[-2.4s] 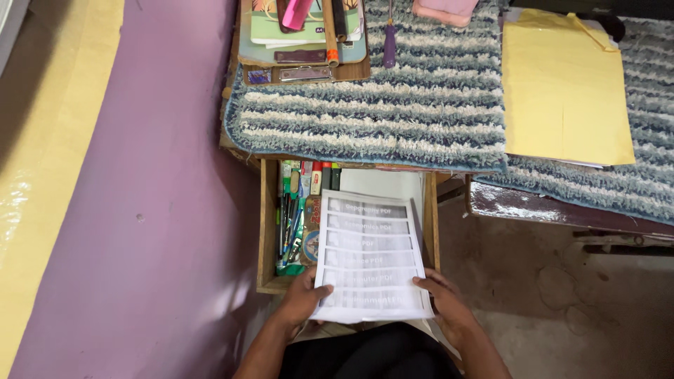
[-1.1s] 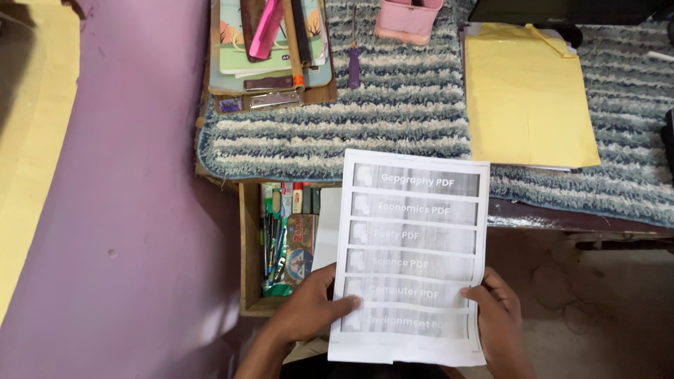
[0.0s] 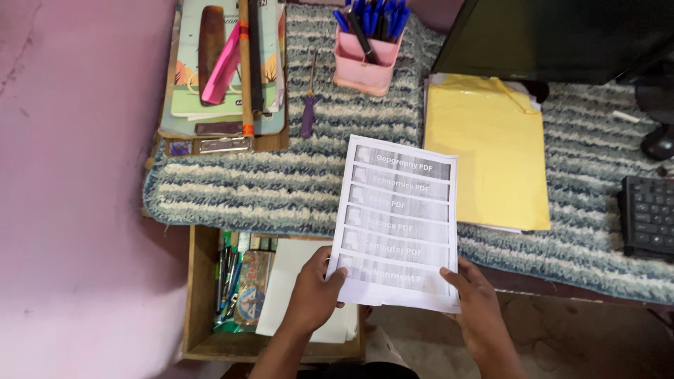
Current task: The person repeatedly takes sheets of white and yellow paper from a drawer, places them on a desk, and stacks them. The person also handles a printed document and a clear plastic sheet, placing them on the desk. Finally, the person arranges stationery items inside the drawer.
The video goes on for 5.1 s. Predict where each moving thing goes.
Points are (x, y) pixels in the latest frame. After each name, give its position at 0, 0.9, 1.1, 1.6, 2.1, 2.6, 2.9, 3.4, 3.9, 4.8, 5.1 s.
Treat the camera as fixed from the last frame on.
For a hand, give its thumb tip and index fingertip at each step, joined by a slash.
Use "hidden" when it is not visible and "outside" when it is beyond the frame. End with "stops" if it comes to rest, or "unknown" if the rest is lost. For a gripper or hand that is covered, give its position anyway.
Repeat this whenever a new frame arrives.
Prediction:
printed sheet with PDF subject list: (398, 219) (480, 156) (481, 154) (482, 150) (483, 143) (491, 140) (491, 142) (491, 131) stops
blank white sheet: (295, 279) (295, 279) (295, 279) (295, 279) (295, 279) (295, 279) (295, 279) (295, 279) (295, 279) (311, 272) (313, 273)
left hand: (343, 269)/(345, 255) (423, 218)/(435, 191) (419, 224)/(432, 193) (419, 235)/(429, 205) (413, 240)/(427, 208) (413, 243)/(427, 211) (411, 244)/(425, 216) (406, 255)/(426, 222) (392, 263)/(406, 239) (264, 303)/(265, 296) (266, 317)/(264, 311)
right hand: (445, 275)/(445, 261) (511, 208)/(529, 188) (516, 198)/(536, 179) (520, 194)/(544, 176) (454, 210)/(470, 188) (495, 209)/(496, 182) (472, 215)/(484, 187) (407, 252)/(432, 225) (376, 281)/(396, 256) (325, 325)/(336, 308) (323, 333)/(336, 317)

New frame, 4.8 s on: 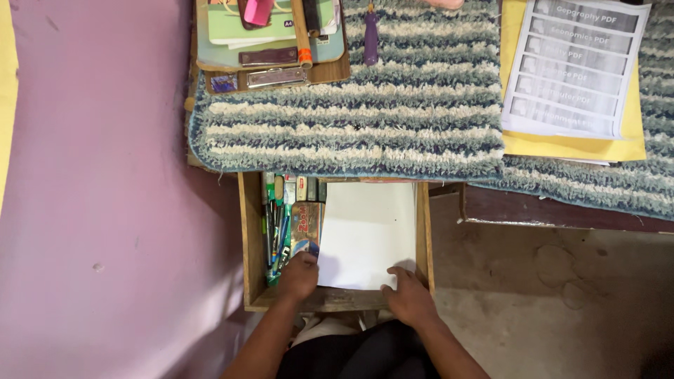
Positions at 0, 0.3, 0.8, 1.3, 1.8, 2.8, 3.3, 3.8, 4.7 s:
blank white sheet: (368, 234) (370, 234) (368, 233) (362, 233) (364, 237) (391, 265) (417, 283) (466, 316) (602, 209)
left hand: (315, 266)/(314, 259) (319, 280)/(315, 274) (327, 271)/(320, 269) (322, 258)/(321, 254) (327, 262)/(319, 255) (364, 319)/(352, 294) (387, 345)/(372, 312) outside/(411, 330) (597, 301)/(556, 222)
right hand: (384, 287)/(392, 270) (382, 295)/(392, 278) (384, 283)/(388, 271) (391, 266)/(408, 259) (401, 275)/(410, 257) (450, 286)/(444, 271) (487, 308)/(469, 288) (550, 336)/(522, 301) outside

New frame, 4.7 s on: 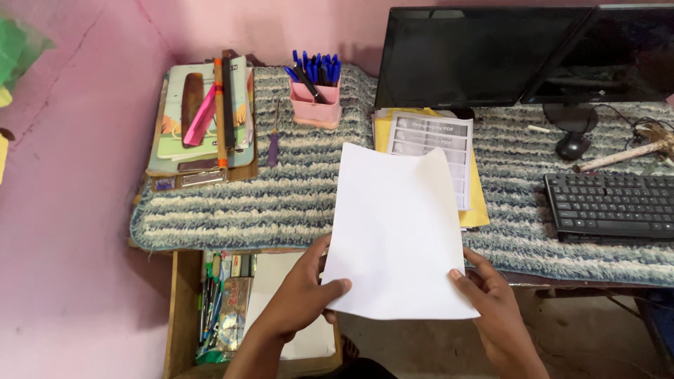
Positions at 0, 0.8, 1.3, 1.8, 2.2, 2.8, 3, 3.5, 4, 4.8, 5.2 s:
blank white sheet: (398, 234) (413, 188) (426, 166) (421, 157) (425, 160) (427, 153) stops
left hand: (348, 281)/(340, 238) (376, 234)/(362, 188) (373, 227)/(379, 186) (368, 227)/(381, 191) (371, 228)/(382, 192) (368, 238)/(382, 193) (365, 240)/(381, 195) (356, 263)/(361, 228) (263, 302)/(265, 284) (246, 333)/(247, 325) (254, 338)/(259, 331)
right hand: (453, 273)/(458, 254) (449, 234)/(458, 220) (458, 203)/(468, 191) (454, 187)/(471, 181) (454, 201)/(476, 191) (442, 214)/(461, 202) (430, 224)/(449, 212) (369, 268)/(377, 252) (302, 305)/(317, 282) (301, 310)/(330, 310) (303, 313)/(332, 312)

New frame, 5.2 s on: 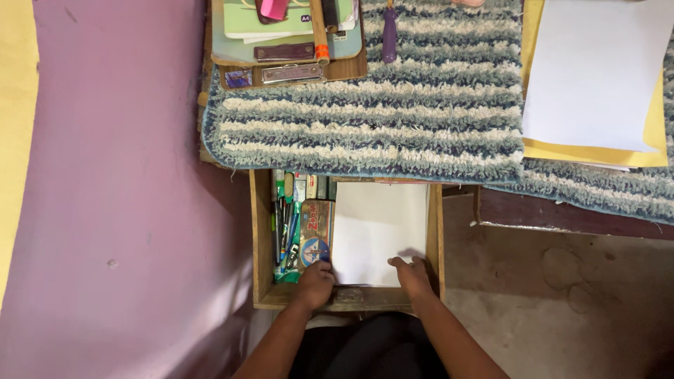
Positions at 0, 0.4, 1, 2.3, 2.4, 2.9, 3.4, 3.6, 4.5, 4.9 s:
white sheets with small handwritten heading: (380, 233) (379, 233) (382, 234) (373, 246) (374, 251) (395, 270) (413, 295) (416, 306) outside outside
left hand: (330, 277)/(332, 268) (341, 276)/(335, 272) (350, 267)/(340, 266) (334, 284)/(328, 265) (337, 281)/(328, 265) (349, 292)/(337, 268) (355, 314)/(339, 281) (356, 322)/(337, 283) outside/(362, 358) outside
right hand: (390, 260)/(415, 257) (392, 261)/(416, 258) (395, 261)/(412, 257) (402, 269)/(404, 263) (404, 273)/(406, 264) (427, 282)/(421, 276) (444, 292)/(436, 279) (449, 296)/(441, 280) (507, 361)/(481, 328) outside/(544, 338)

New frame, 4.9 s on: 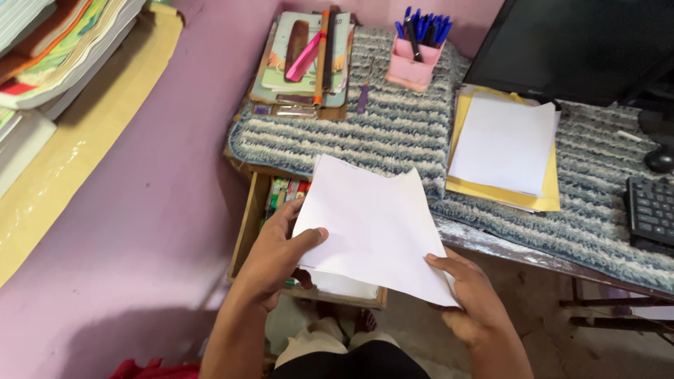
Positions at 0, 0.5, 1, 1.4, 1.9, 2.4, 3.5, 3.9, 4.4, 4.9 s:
white sheets with small handwritten heading: (374, 228) (432, 191) (432, 186) (444, 184) (482, 160) (498, 143) (504, 134) (501, 136) (502, 127) (502, 127)
left hand: (323, 234)/(317, 204) (389, 188)/(378, 144) (408, 194)/(405, 179) (421, 187)/(411, 171) (450, 169)/(444, 134) (466, 155)/(461, 120) (449, 168)/(458, 141) (439, 181)/(456, 165) (422, 182)/(429, 163) (382, 196)/(388, 186)
right hand: (432, 258)/(425, 248) (507, 225)/(492, 216) (480, 210)/(480, 198) (485, 212)/(488, 200) (522, 184)/(530, 171) (536, 162)/(541, 151) (474, 165)/(487, 153) (456, 178)/(478, 161) (427, 180)/(445, 166) (384, 198)/(401, 190)

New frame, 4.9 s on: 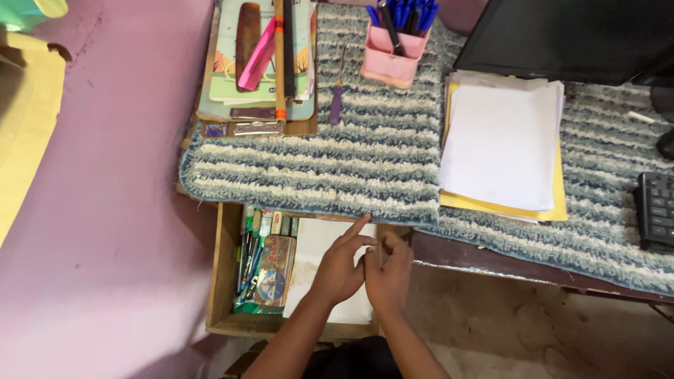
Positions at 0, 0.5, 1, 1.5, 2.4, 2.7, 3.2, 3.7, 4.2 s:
left hand: (368, 255)/(374, 242) (292, 262)/(293, 254) (287, 296)/(283, 293) (304, 294)/(296, 290) (292, 275)/(292, 279) (284, 271)/(287, 270) (288, 284)/(281, 274) (286, 284)/(283, 268) (281, 293)/(283, 276)
right hand: (370, 248)/(389, 234) (338, 270)/(351, 263) (341, 280)/(360, 280) (346, 283)/(361, 281) (350, 278)/(369, 275) (351, 277)/(363, 278) (347, 292)/(354, 285) (358, 277)/(364, 265) (367, 270)/(367, 259)

